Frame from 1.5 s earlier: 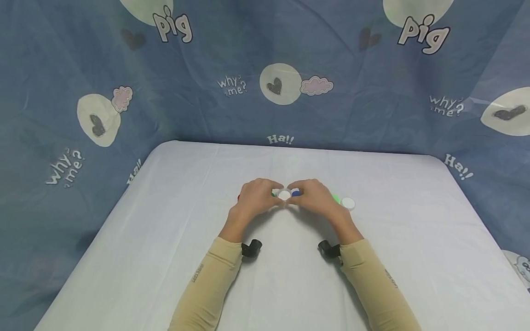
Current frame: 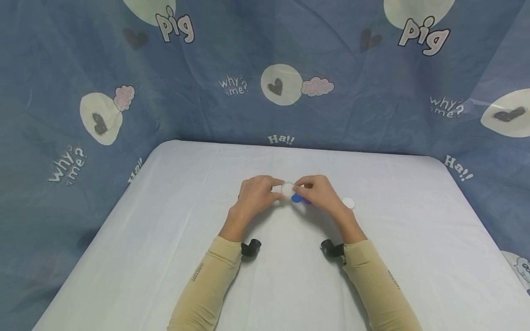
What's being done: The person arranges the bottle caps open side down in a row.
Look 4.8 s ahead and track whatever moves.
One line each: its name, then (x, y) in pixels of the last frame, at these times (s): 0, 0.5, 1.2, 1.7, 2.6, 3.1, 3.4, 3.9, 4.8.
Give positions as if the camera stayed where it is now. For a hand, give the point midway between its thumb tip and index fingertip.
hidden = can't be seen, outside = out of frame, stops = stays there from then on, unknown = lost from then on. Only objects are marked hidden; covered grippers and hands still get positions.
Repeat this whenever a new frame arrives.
dark green bottle cap: (274, 196) (274, 196) (274, 196) (274, 196) (268, 196) (268, 191) (267, 190) (269, 187) (270, 186)
left hand: (278, 189) (279, 186) (276, 185) (275, 192) (262, 198) (264, 192) (264, 192) (263, 187) (261, 185)
right hand: (285, 188) (285, 189) (281, 187) (280, 194) (262, 196) (265, 191) (265, 190) stops

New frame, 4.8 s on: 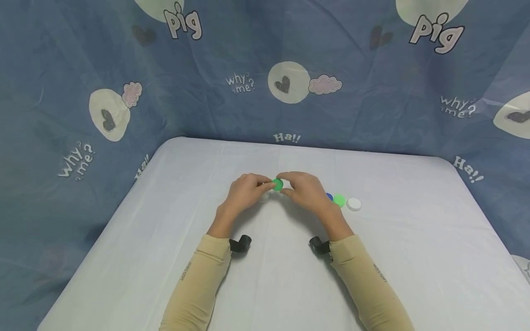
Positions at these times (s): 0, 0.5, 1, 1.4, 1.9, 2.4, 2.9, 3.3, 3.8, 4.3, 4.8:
off-white bottle cap: hidden hidden hidden hidden hidden (261, 195) (262, 193) (264, 190) (264, 187) stops
left hand: (267, 184) (267, 185) (267, 187) (267, 189) (263, 190) (254, 196) (253, 192) (254, 189) (253, 187) (254, 187) (258, 183)
right hand: (270, 184) (271, 185) (271, 187) (270, 190) (267, 188) (256, 195) (257, 192) (261, 192) (261, 185) (263, 183) (265, 185)

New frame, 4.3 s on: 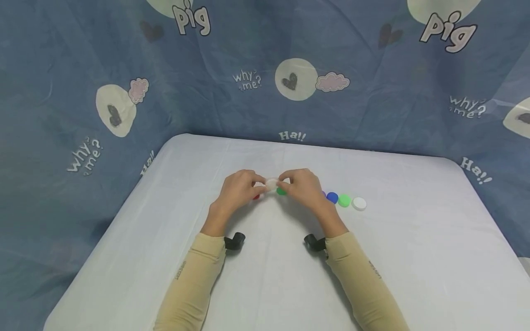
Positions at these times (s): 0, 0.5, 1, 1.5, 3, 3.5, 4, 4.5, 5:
red bottle cap: (257, 197) (257, 197) (257, 197) (257, 197) (257, 197) (254, 192) (256, 187) (256, 183) (257, 180)
left hand: (260, 185) (264, 181) (264, 184) (265, 183) (248, 191) (247, 194) (250, 189) (250, 186) (249, 182)
right hand: (269, 181) (271, 183) (270, 183) (268, 184) (255, 188) (251, 192) (251, 188) (253, 185) (254, 181)

